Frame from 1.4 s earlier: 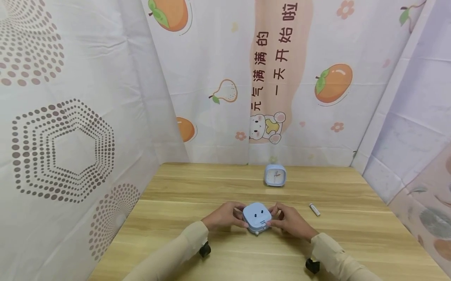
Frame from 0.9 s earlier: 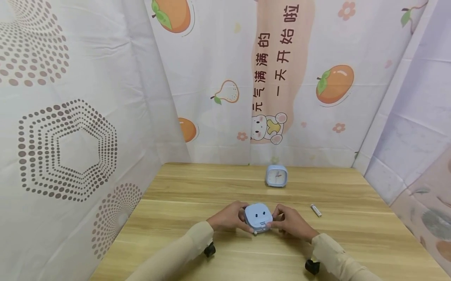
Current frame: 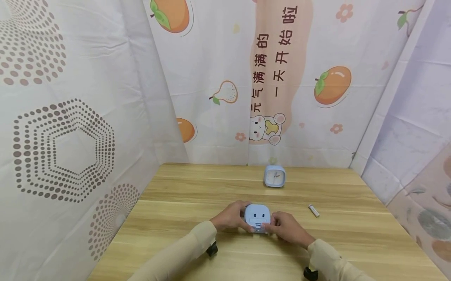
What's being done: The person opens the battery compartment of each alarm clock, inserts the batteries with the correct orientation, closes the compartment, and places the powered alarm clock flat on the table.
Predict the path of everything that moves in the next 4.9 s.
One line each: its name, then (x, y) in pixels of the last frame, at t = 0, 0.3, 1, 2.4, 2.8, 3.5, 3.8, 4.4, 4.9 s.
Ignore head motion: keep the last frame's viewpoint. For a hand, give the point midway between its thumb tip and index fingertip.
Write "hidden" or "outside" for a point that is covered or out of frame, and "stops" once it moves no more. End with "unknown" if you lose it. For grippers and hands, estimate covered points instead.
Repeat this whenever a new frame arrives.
light blue battery cover: (259, 225) (258, 225) hidden (258, 218) (258, 216) (264, 216) (268, 217) (272, 219) (275, 218)
right hand: (267, 229) (259, 224) (257, 228) (258, 222) (260, 220) (267, 215) (269, 214) (274, 216) (278, 218)

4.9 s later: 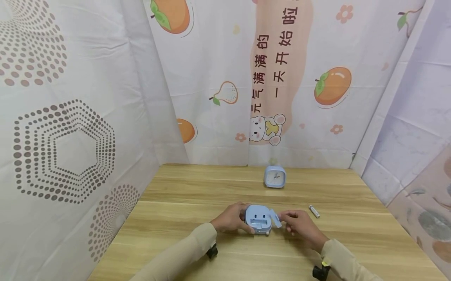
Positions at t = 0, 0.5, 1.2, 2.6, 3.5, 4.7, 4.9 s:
light blue battery cover: (276, 219) (282, 220) (293, 220) (300, 225) (304, 231) stops
right hand: (278, 218) (284, 219) (295, 221) (305, 228) (307, 239) (315, 221) (316, 220)

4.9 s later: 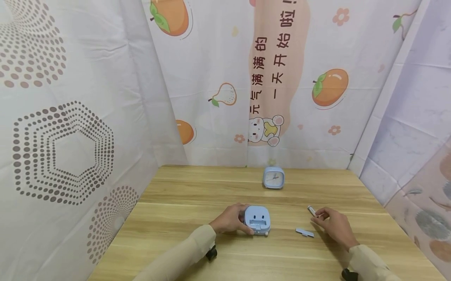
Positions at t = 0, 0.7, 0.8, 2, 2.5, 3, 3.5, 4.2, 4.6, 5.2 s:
white AA battery: (313, 212) (316, 208) (315, 208) (321, 204) (318, 205) (316, 205) (311, 207) (307, 210) (306, 211) (302, 215)
right hand: (315, 220) (317, 214) (317, 214) (320, 211) (317, 209) (314, 208) (313, 209) (310, 211) (310, 213) (306, 216)

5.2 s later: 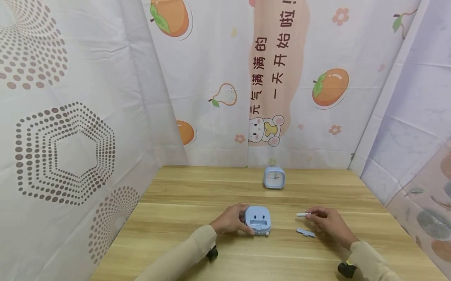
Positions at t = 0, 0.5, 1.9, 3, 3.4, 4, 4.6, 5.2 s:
white AA battery: (303, 215) (300, 217) (284, 222) (272, 222) (268, 222) (263, 222) (259, 222) (258, 222)
right hand: (307, 216) (304, 219) (287, 224) (275, 226) (272, 223) (267, 224) (265, 225) (263, 225)

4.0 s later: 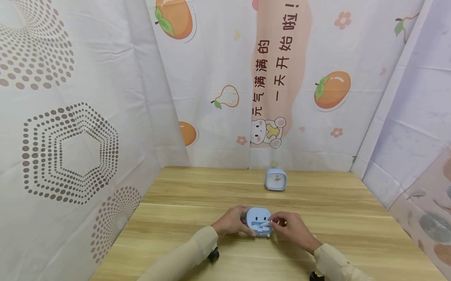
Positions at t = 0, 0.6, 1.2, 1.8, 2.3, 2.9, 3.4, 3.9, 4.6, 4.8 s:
right hand: (269, 225) (266, 226) (265, 227) (260, 228) (260, 228) (275, 223) (288, 230) (295, 230) (306, 238) (306, 239)

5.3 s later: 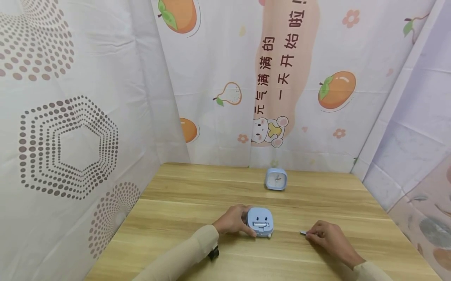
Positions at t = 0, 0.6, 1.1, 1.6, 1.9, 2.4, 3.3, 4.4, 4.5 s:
light blue battery cover: (304, 233) (306, 233) (308, 233) (302, 230) (297, 227) (290, 227) (271, 226) (260, 225) (260, 226)
right hand: (308, 239) (309, 241) (312, 240) (307, 235) (300, 232) (292, 231) (275, 230) (263, 230) (262, 230)

